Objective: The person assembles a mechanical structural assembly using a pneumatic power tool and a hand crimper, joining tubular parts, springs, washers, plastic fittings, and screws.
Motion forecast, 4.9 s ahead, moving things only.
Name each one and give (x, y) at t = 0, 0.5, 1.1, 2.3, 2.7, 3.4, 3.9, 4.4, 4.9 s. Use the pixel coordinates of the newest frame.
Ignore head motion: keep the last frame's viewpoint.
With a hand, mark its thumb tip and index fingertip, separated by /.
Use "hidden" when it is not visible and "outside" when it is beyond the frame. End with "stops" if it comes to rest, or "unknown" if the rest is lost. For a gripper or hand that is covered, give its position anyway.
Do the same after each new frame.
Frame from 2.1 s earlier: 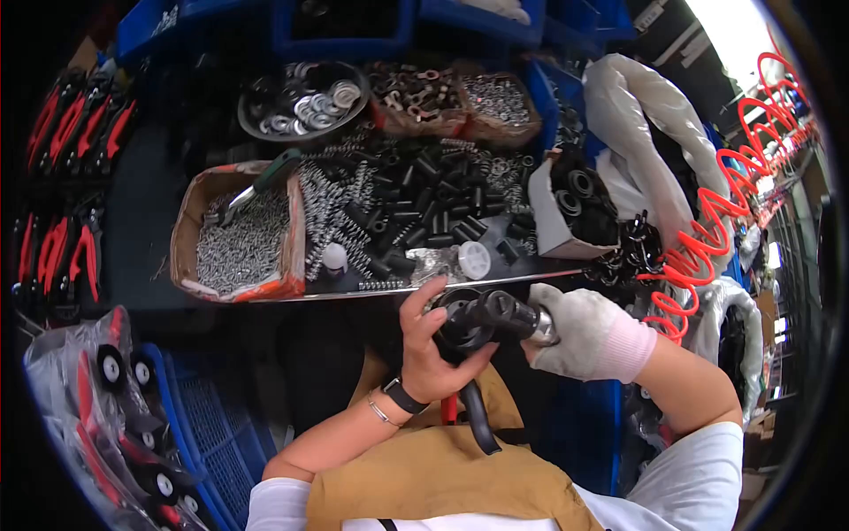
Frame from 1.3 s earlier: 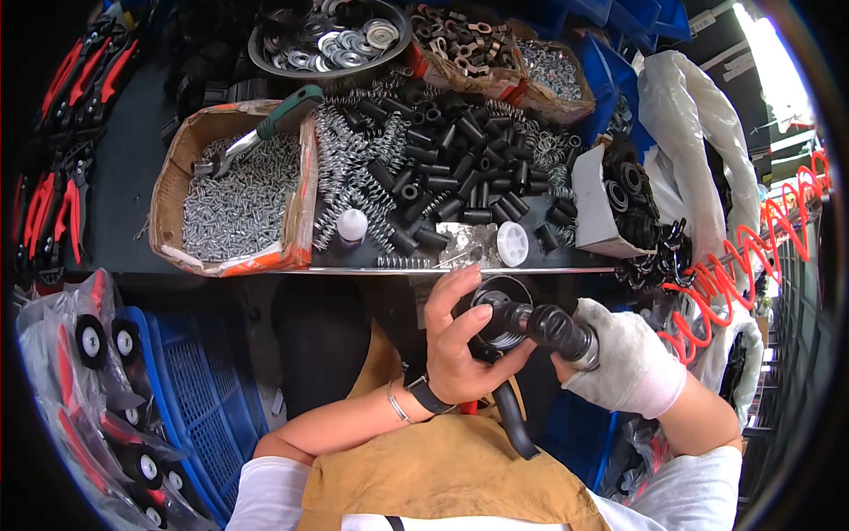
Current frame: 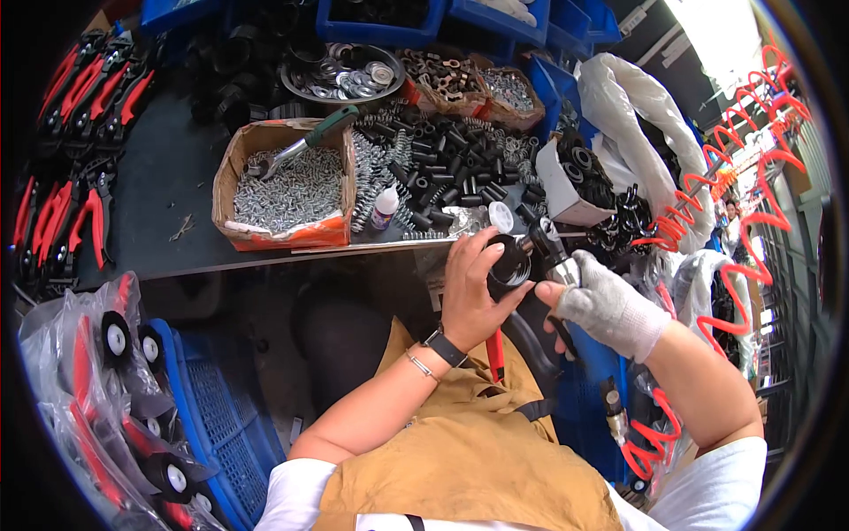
blue-handled pneumatic ratchet: (574, 303) (580, 276) (438, 66) stops
left hand: (526, 286)/(501, 244) (518, 296)/(500, 238) (519, 280)/(510, 235) (510, 299)/(508, 228) outside outside (344, 99)/(331, 97) (348, 84)/(335, 80) (365, 53)/(361, 47)
right hand: (538, 290)/(554, 285) (554, 295)/(550, 264) (410, 95)/(387, 66) (497, 287)/(495, 281) (478, 107)/(476, 104) (543, 192)/(545, 182) (520, 261)/(526, 256) (508, 270)/(527, 229) (581, 240)/(529, 243)

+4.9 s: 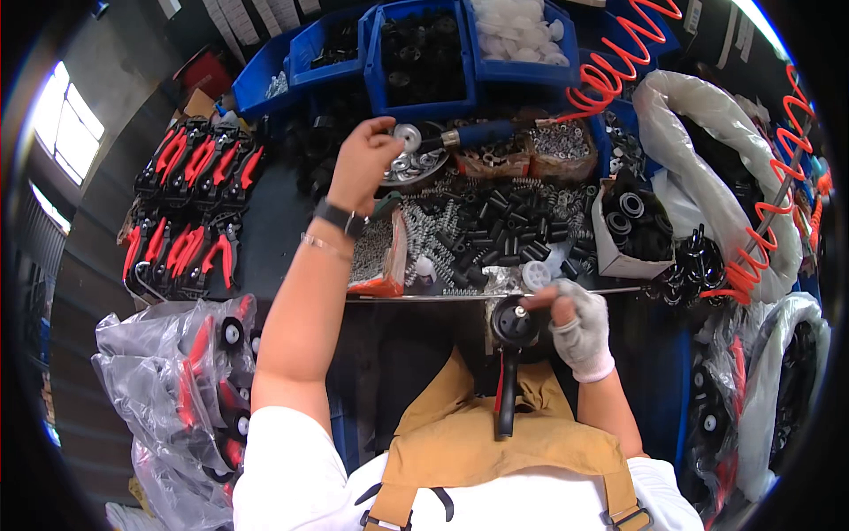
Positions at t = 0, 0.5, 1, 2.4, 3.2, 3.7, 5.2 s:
red-handled caulking gun assembly: (513, 336) (513, 336) (513, 336) (519, 340) (515, 338) (516, 339) (296, 284)
white plastic piston disc: hidden hidden (472, 355) (527, 318) (520, 316) (520, 316) (197, 275)
round metal washer: (406, 137) (494, 301) (491, 307) (527, 315) hidden hidden hidden
left hand: (402, 143)/(402, 135) (484, 306)/(488, 297) (484, 312)/(486, 303) (544, 336)/(530, 287) (533, 328)/(501, 269) (523, 320)/(498, 264) (386, 301)/(347, 292)
right hand: (571, 304)/(541, 302) (551, 287)/(546, 309) (531, 302)/(537, 302) (545, 138)/(542, 135) (528, 340)/(518, 307) (547, 327)/(518, 328) (584, 392)/(617, 358)

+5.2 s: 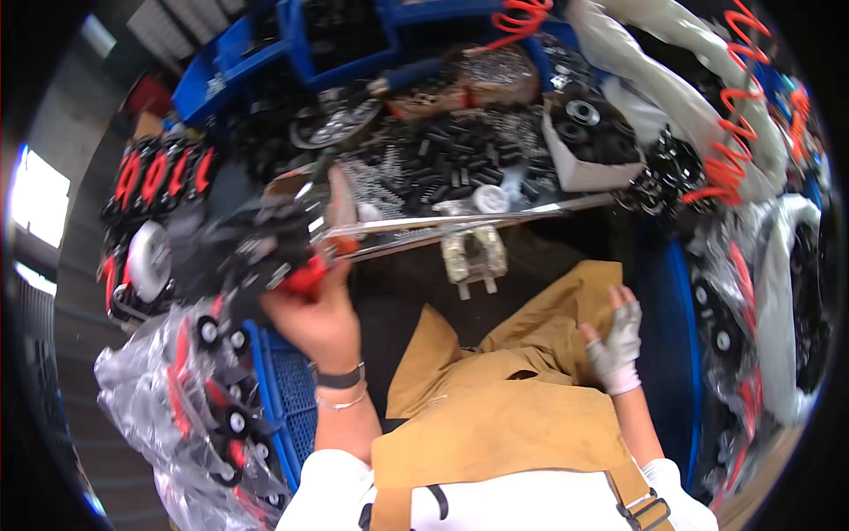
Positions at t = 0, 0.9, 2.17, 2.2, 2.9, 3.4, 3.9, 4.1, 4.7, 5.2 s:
red-handled caulking gun assembly: (245, 252) (226, 234) (437, 205) (431, 213) (581, 201) (613, 268) (582, 281) (573, 271) (523, 275) (467, 237)
white plastic piston disc: (150, 260) (142, 222) (143, 142) (135, 155) (279, 81) (277, 16) (377, 10) (302, 74) (168, 183) (358, 39)
black plastic side cover: hidden hidden hidden hidden (597, 204) hidden hidden hidden (534, 299) hidden
second black plastic side cover: hidden hidden hidden hidden hidden hidden hidden (819, 290) (554, 271) (475, 248)
left hand: (337, 253)/(295, 250) (302, 259)/(289, 252) (477, 260)/(479, 261) (477, 265)/(480, 269) (577, 265)/(586, 266) (586, 316)/(606, 262) (568, 321)/(581, 253) (571, 306)/(576, 247) (528, 325)/(549, 268) (466, 230)/(482, 218)
right hand: (583, 331)/(612, 288) (635, 355)/(639, 360) (673, 71)/(678, 64) (673, 71)/(678, 65) (629, 244)/(618, 207) (615, 322)/(633, 304) (808, 314)/(810, 314) (813, 296)/(823, 285) (527, 328)/(555, 284) (619, 279)/(646, 245)

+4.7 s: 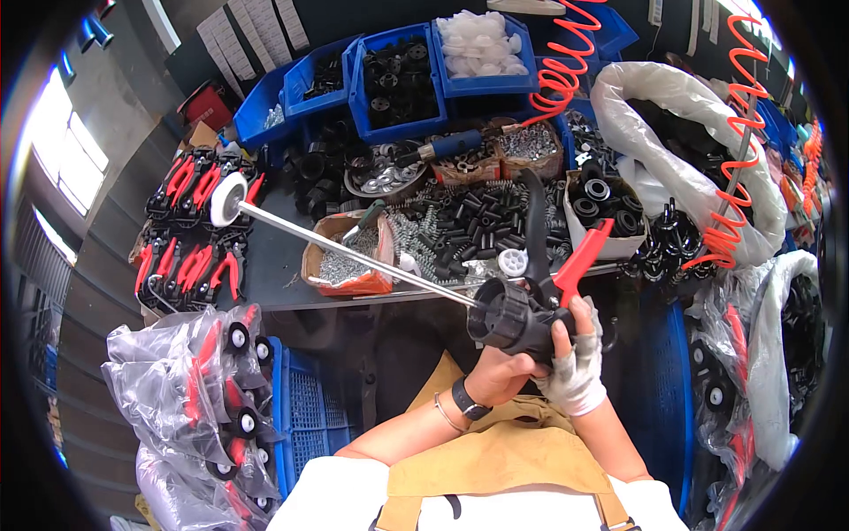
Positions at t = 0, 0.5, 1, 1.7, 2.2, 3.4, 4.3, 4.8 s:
red-handled caulking gun assembly: (521, 319) (480, 287) stops
white plastic piston disc: (228, 199) (403, 105) (447, 124) stops
second black plastic side cover: (547, 316) (486, 296) stops
black pneumatic screwdriver: hidden hidden hidden (682, 346) (671, 326) (540, 356) (519, 332) (517, 230)
left hand: (523, 360)/(546, 317) (479, 280)/(494, 273) (398, 248)/(403, 241) (364, 276)/(364, 270) (365, 245)/(362, 243) (464, 356)/(471, 349) (467, 356)/(478, 335) (435, 313)/(443, 306)
right hand: (523, 365)/(548, 327) (611, 330)/(637, 300) (648, 305)/(673, 301) (655, 360)/(669, 337) (695, 336)/(695, 282) (504, 385)/(570, 302) (494, 361)/(544, 273) (477, 241)/(506, 169)

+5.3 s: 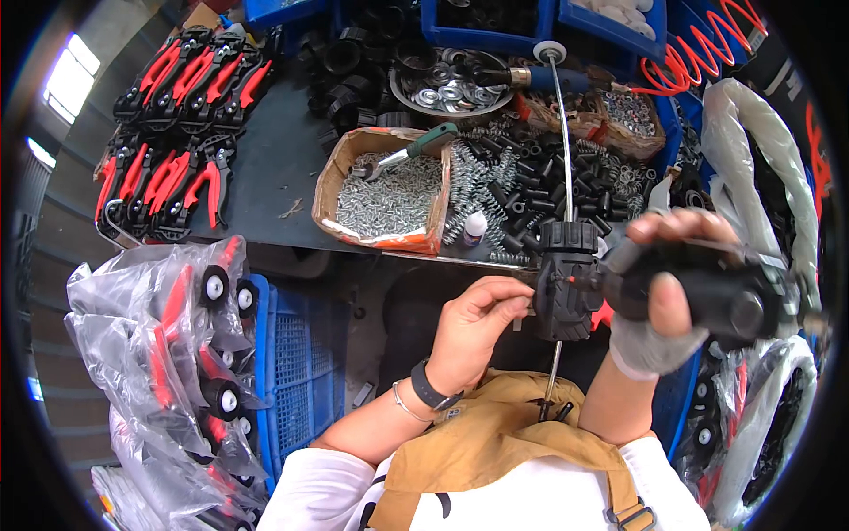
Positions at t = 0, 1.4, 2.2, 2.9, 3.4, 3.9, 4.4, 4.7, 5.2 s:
red-handled caulking gun assembly: (566, 281) (566, 281) (566, 281) (566, 281) (566, 281) (570, 283) (572, 285) (668, 355) (703, 441)
second black plastic side cover: (568, 295) (568, 295) (568, 295) (568, 295) (568, 295) (575, 296) (576, 305) (663, 389) hidden
black pneumatic screwdriver: (703, 292) (742, 381) (720, 262) (704, 493) (703, 452) (705, 385) (704, 341) (698, 321) hidden
small silver screw: hidden hidden hidden (568, 391) (584, 400) hidden hidden hidden hidden
left hand: (522, 303)/(527, 288) (459, 207)/(451, 188) (470, 226)/(470, 218) (555, 368)/(557, 391) (457, 281)/(494, 281) (568, 277)/(536, 307) (592, 290)/(556, 218) (656, 390)/(632, 253) (677, 457)/(741, 399)
right hand: (665, 301)/(705, 207) (732, 407)/(781, 316) (692, 248)/(723, 198) outside/(753, 454) (681, 484)/(755, 400) (648, 418)/(701, 326) (683, 333)/(699, 333) (683, 321)/(705, 333) outside

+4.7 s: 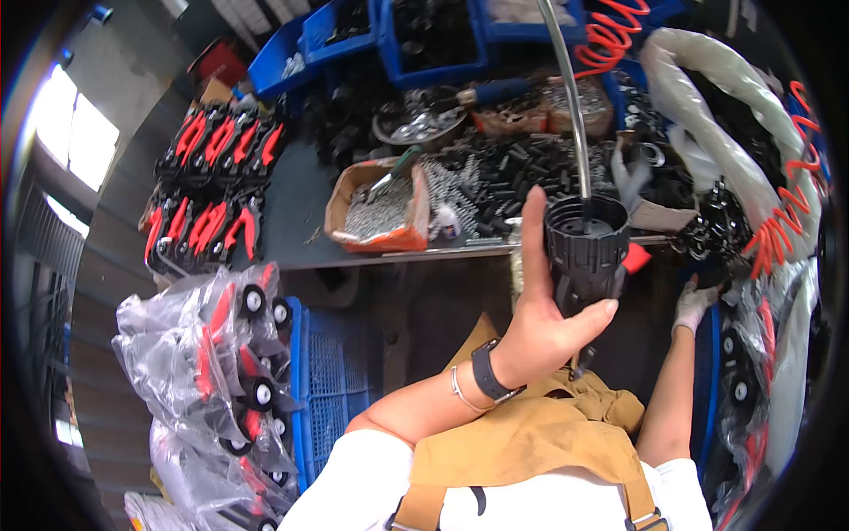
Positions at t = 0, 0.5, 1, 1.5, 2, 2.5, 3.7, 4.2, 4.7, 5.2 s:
red-handled caulking gun assembly: (588, 259) (714, 368) (732, 387) (656, 448) (666, 482) (750, 408) (441, 157) (358, 153) (342, 203) (322, 207)
second black plastic side cover: (590, 288) hidden hidden hidden hidden (755, 399) hidden hidden hidden hidden
long black barrel tube: hidden hidden outside outside outside (685, 510) (561, 290) (564, 263) (535, 337) (486, 299)
black threaded end cap: hidden hidden hidden hidden hidden hidden hidden (639, 318) (627, 394) (637, 352)
left hand: (609, 305)/(531, 192) (691, 391)/(731, 299) (702, 402)/(764, 355) (622, 428)/(660, 445) (629, 480)/(677, 480) (720, 437)/(758, 364) (419, 188)/(441, 120) (352, 166)/(379, 139) (322, 206)/(358, 187) (309, 199)/(341, 187)
right hand: (692, 277)/(717, 281) outside outside outside outside/(684, 525) (660, 491)/(706, 451) (613, 276)/(623, 263) (642, 337)/(645, 291) (611, 413)/(634, 410) (629, 399)/(652, 332)

